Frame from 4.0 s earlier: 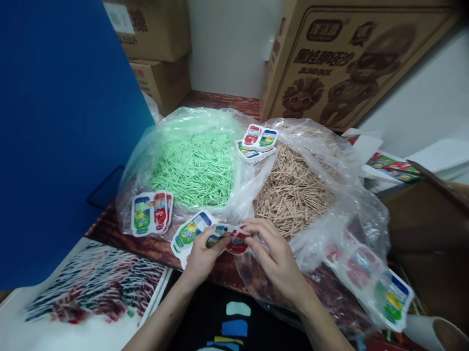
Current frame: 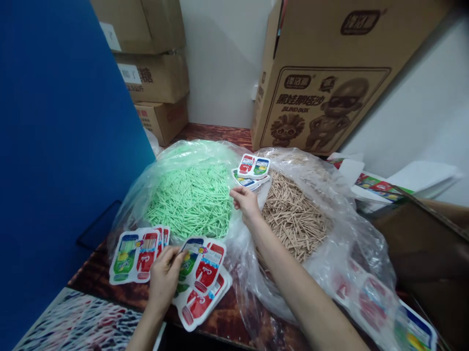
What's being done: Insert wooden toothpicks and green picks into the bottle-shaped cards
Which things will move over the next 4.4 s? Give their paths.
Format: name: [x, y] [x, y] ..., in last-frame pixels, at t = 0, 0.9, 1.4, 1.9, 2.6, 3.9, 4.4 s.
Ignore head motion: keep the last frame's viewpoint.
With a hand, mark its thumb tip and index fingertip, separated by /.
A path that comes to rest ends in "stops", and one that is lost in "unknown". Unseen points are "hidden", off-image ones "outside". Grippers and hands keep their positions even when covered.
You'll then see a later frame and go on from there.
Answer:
green and red bottle-shaped card: [200, 265] [186, 253] [200, 270] [216, 290] [224, 289] [214, 290] [232, 324]
single green pick: [232, 194] outside outside hidden hidden hidden hidden
left hand: [186, 252]/[185, 258] [190, 247]/[186, 245] unknown
right hand: [230, 192]/[230, 195] outside outside [325, 310]/[317, 296] [224, 256]/[227, 263] [202, 227]/[198, 215] [205, 217]/[200, 215]

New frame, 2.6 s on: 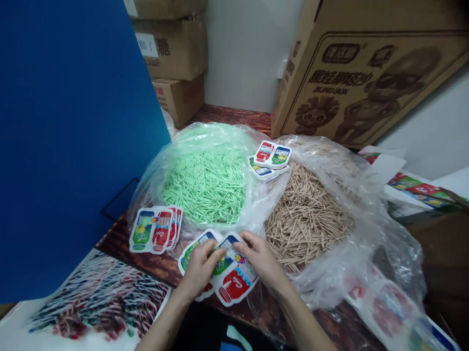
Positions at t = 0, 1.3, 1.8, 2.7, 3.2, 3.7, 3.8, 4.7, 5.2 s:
green and red bottle-shaped card: [230, 270] [215, 271] [231, 303] [202, 257] [241, 214] [244, 233] [241, 232] [195, 247] [191, 260]
small bunch of green picks: hidden hidden hidden [236, 206] [239, 233] [243, 268] [243, 271] [242, 250] [232, 195]
left hand: [224, 248]/[218, 260] [204, 252]/[203, 261] [225, 279]/[230, 284] [196, 241]/[198, 241] [232, 205]/[231, 212] [236, 220]/[236, 222] [234, 220]/[234, 221] [194, 240]/[191, 240] [195, 250]/[194, 249]
right hand: [235, 243]/[238, 250] [214, 212]/[211, 200] [217, 202]/[213, 200] [231, 200]/[230, 197] [226, 226]/[227, 232] unknown

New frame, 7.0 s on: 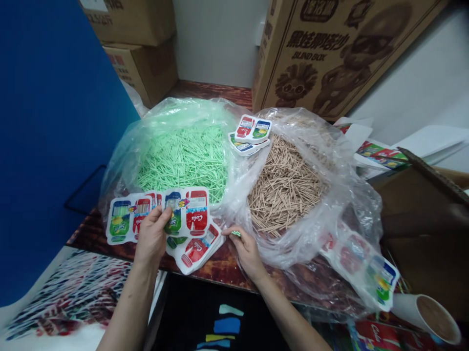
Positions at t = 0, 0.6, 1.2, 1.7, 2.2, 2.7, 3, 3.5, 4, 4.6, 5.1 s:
green and red bottle-shaped card: [186, 213] [197, 235] [218, 239] [234, 247] [240, 240] [230, 250] [237, 257] [246, 261] [227, 248] [226, 244] [261, 275]
small bunch of green picks: [235, 233] [235, 234] [259, 208] [239, 209] [234, 223] [221, 241] hidden hidden hidden hidden hidden
left hand: [174, 209]/[170, 211] [189, 222]/[186, 223] [204, 225]/[208, 228] [220, 227]/[226, 227] [226, 231]/[228, 225] [226, 252]/[227, 239] [233, 255]/[233, 259] [247, 257]/[241, 259] [234, 245]/[229, 248] [232, 241]/[229, 240] [264, 269]/[263, 263]
right hand: [231, 234]/[224, 234] [231, 234]/[223, 234] [258, 203]/[256, 203] [237, 211]/[231, 204] [241, 226]/[229, 223] [245, 240]/[251, 251] [247, 239]/[258, 256] [251, 239]/[262, 256] [282, 216]/[274, 218] [282, 213]/[274, 208] [282, 195]/[274, 196]

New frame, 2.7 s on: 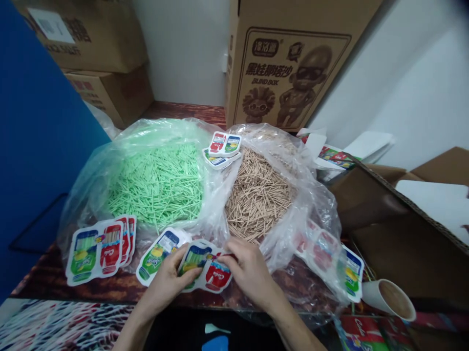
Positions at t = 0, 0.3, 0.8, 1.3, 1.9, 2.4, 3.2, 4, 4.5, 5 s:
green and red bottle-shaped card: [206, 267] [214, 274] [222, 277] [204, 266] [202, 262] [238, 289] [232, 286] [209, 278] [208, 275] [205, 275]
small bunch of wooden toothpicks: hidden hidden hidden hidden hidden hidden [255, 207] [242, 238] [259, 205] [248, 240]
left hand: [202, 270]/[203, 256] [210, 273]/[211, 277] [225, 272]/[219, 276] [210, 261]/[206, 265] [208, 258]/[206, 257] [239, 282]/[240, 276] [237, 283]/[236, 260] [215, 274]/[214, 272] [212, 271]/[211, 269] [209, 273]/[210, 271]
right hand: [219, 254]/[225, 265] [221, 253]/[233, 269] [225, 253]/[237, 269] [256, 224]/[250, 227] [258, 220]/[251, 217] [254, 204]/[248, 205] [253, 203]/[255, 202] [243, 240]/[239, 239] [257, 203]/[259, 207] [246, 235]/[245, 229]

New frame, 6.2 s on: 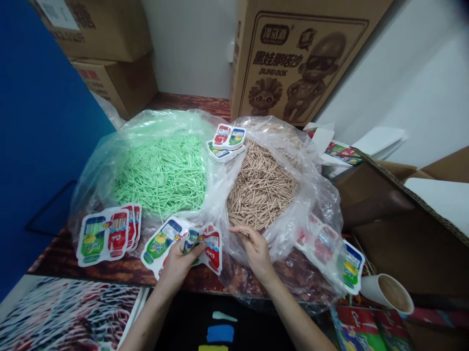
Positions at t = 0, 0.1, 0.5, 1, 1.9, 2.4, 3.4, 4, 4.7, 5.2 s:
green and red bottle-shaped card: [203, 248] [202, 248] [205, 249] [208, 250] hidden hidden [217, 252] [216, 251] [211, 249] [203, 246]
small bunch of wooden toothpicks: [240, 232] [240, 232] [239, 232] [237, 231] [238, 218] [265, 216] [230, 216] [233, 221] [219, 228] hidden
right hand: [241, 236]/[232, 232] [241, 236]/[232, 232] [240, 236]/[230, 232] [238, 236]/[227, 231] [245, 203]/[245, 202] [263, 216]/[261, 218] [231, 207]/[231, 205] [231, 211]/[234, 212] [219, 234]/[216, 219] [213, 239]/[206, 243]

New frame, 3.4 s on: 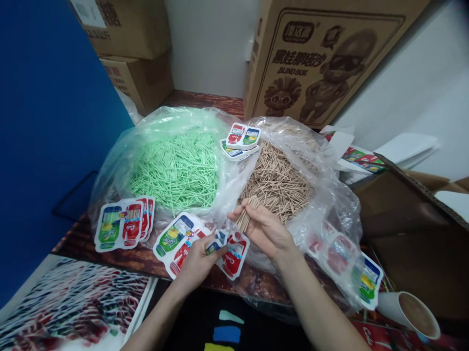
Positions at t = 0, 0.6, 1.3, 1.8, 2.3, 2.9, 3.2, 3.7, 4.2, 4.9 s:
green and red bottle-shaped card: [227, 251] [226, 249] [222, 247] [215, 243] [116, 226] [117, 223] [114, 226] stops
small bunch of wooden toothpicks: [245, 215] [247, 221] [232, 227] hidden hidden hidden hidden hidden hidden hidden
left hand: [227, 248]/[223, 253] [226, 247]/[222, 251] [221, 243]/[219, 250] [217, 242]/[216, 247] [114, 224]/[111, 220] [130, 219]/[120, 210] [179, 238]/[182, 230] [181, 236]/[183, 228] [180, 237]/[183, 229] [179, 231]/[182, 223]
right hand: [246, 207]/[246, 205] [246, 211]/[248, 212] [233, 233]/[229, 218] [226, 238]/[219, 241] [212, 237]/[209, 239] [169, 207]/[172, 207] [183, 195]/[184, 199] [204, 174]/[207, 167] [208, 164]/[211, 165] [203, 152]/[207, 156]

